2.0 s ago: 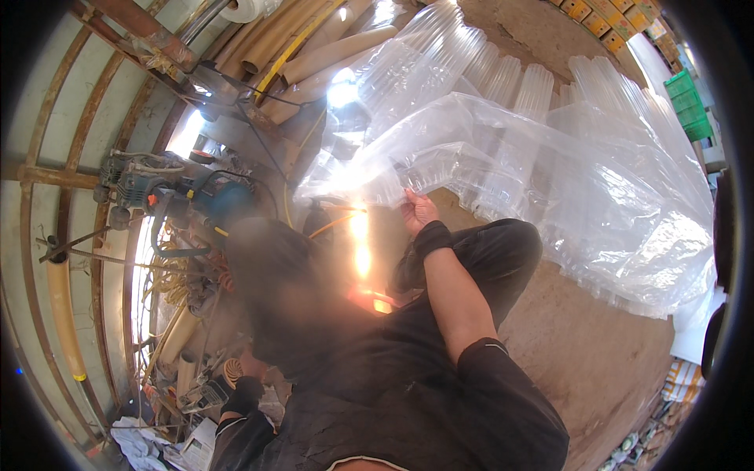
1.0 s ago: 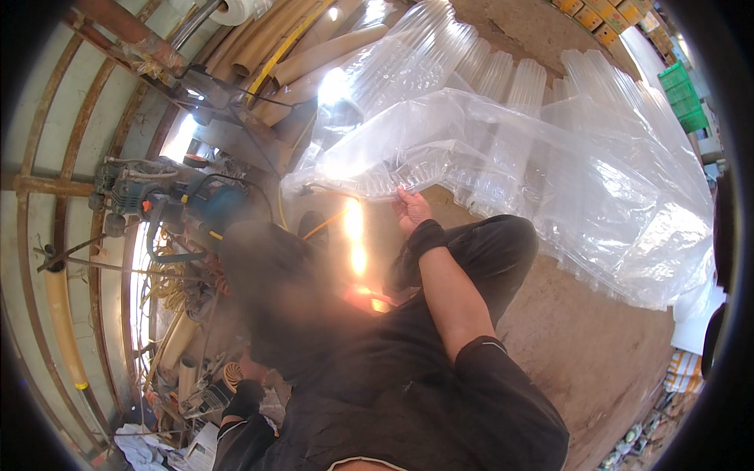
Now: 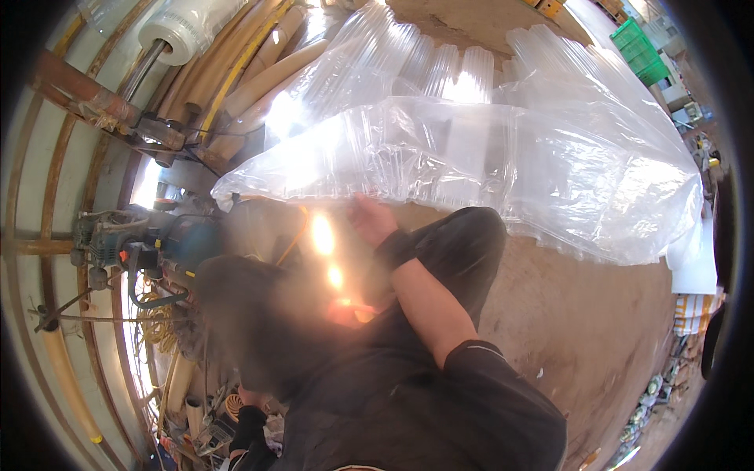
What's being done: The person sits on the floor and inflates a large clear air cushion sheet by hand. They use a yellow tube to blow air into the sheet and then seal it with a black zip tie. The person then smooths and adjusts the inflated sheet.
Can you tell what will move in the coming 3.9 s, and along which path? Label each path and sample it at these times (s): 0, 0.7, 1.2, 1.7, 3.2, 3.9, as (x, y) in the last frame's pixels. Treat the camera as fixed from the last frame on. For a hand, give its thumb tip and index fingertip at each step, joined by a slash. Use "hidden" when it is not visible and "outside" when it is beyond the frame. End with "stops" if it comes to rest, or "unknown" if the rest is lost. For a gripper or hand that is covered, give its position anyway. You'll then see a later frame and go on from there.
clear air cushion sheet: (471, 159) (495, 66) (462, 120) (462, 120) (549, 148) (526, 150)
yellow-orange air hose: (295, 239) (295, 239) (295, 239) (289, 158) hidden hidden
left hand: (261, 377)/(254, 372) (238, 343)/(234, 337) (205, 275)/(212, 269) (316, 137)/(307, 137) (307, 139)/(332, 140) (292, 98)/(304, 102)
right hand: (361, 196)/(360, 194) outside (353, 96)/(351, 93) (346, 121)/(348, 110) (327, 203)/(319, 179) (400, 260)/(407, 250)

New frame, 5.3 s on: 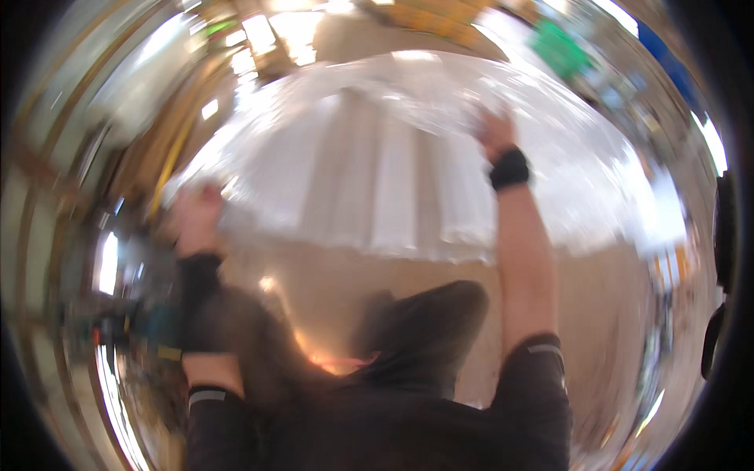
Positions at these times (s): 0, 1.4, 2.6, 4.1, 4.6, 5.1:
clear air cushion sheet: (412, 130) (486, 167) (448, 163) (453, 165) (435, 158) (439, 158)
left hand: (200, 188)/(204, 183) (297, 185)/(297, 180) (324, 206)/(318, 196) (326, 214)/(321, 201) (334, 218)/(328, 206) (336, 219)/(330, 207)
right hand: (487, 117)/(492, 98) (469, 183)/(479, 175) (482, 181)/(487, 175) (476, 176)/(487, 169) stops

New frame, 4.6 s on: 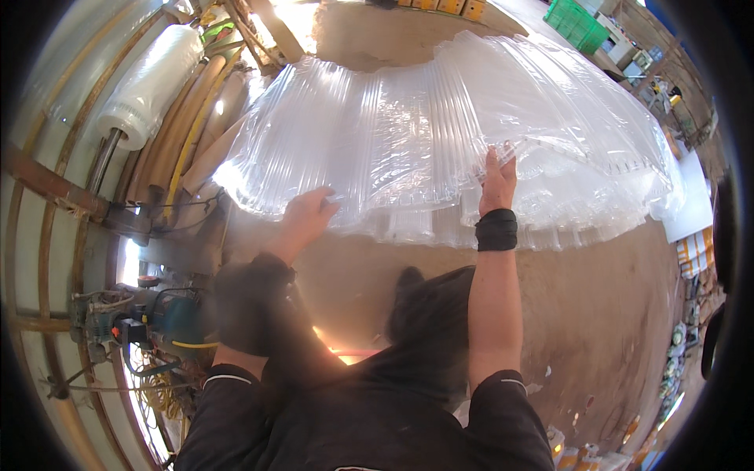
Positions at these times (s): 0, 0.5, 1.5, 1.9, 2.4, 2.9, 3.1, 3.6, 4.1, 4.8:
clear air cushion sheet: (442, 135) (447, 136) (485, 133) (462, 143) (440, 134) (455, 130) (461, 116) (446, 127) (434, 128) (396, 130)
left hand: (336, 206)/(330, 193) (338, 207)/(332, 194) (331, 211)/(328, 197) (335, 211)/(330, 198) (338, 211)/(333, 197) (346, 210)/(341, 193) (379, 211)/(379, 180) (391, 189)/(388, 177) (396, 202)/(395, 186) (395, 216)/(402, 191)
right hand: (492, 152)/(504, 142) (492, 153)/(504, 144) (484, 152)/(497, 139) (484, 153)/(499, 144) (488, 152)/(502, 140) (493, 144)/(497, 130) (503, 132)/(497, 112) (536, 158)/(541, 157) (522, 154)/(521, 150) (469, 161)/(473, 148)

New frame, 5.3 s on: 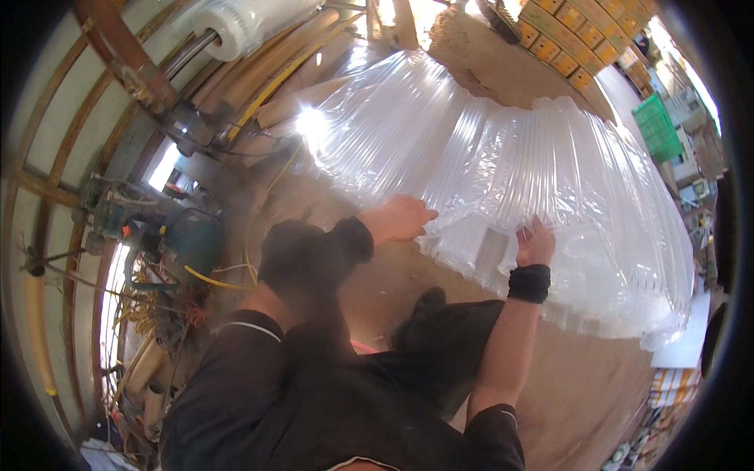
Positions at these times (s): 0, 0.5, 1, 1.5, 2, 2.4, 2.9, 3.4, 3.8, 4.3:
clear air cushion sheet: (507, 171) (523, 175) (552, 185) (560, 194) (560, 195) (560, 194) (556, 197) (536, 176) (526, 175) (522, 169)
right hand: (536, 218)/(542, 212) (526, 218)/(534, 210) (525, 212)/(526, 209) (526, 209)/(529, 206) (525, 207)/(525, 205) (525, 207)/(525, 204) (519, 207)/(521, 203) (523, 210)/(528, 202) stops

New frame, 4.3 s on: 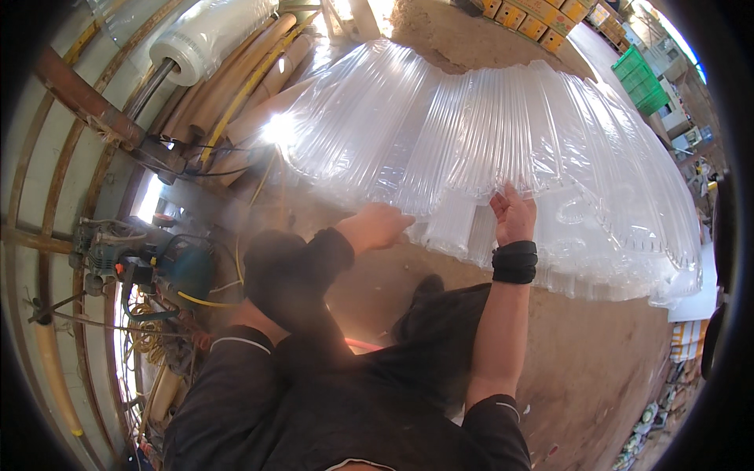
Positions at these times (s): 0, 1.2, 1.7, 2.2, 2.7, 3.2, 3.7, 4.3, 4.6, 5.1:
clear air cushion sheet: (495, 141) (499, 140) (503, 156) (536, 158) (537, 142) (542, 158) (534, 162) (542, 173) (513, 164) (504, 172)
left hand: (398, 240)/(404, 224) (397, 241)/(408, 221) (394, 241)/(409, 220) (398, 238)/(407, 216) (414, 172)/(432, 185) (402, 172)/(404, 171) (394, 176)/(400, 180) (398, 181)/(395, 199) (395, 254)/(378, 248) (390, 262)/(390, 244)
right hand: (508, 183)/(514, 175) (508, 183)/(515, 173) (502, 184)/(508, 175) (499, 180)/(502, 174) (448, 182)/(455, 169) (585, 259)/(573, 253) (601, 246)/(588, 259) (588, 249)/(576, 261) (591, 240)/(578, 255) (590, 232)/(575, 244)

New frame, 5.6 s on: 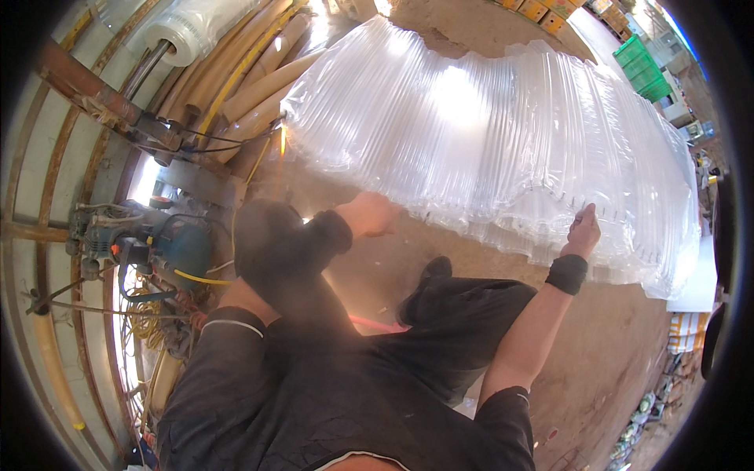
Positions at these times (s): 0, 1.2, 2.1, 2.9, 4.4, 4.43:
clear air cushion sheet: (501, 141) (488, 142) (490, 141) (486, 138) (493, 141) (493, 140)
left hand: (391, 232)/(390, 215) (344, 161)/(349, 169) (377, 165)/(379, 169) (325, 151)/(315, 163) (322, 115)/(314, 116) (317, 113)/(308, 114)

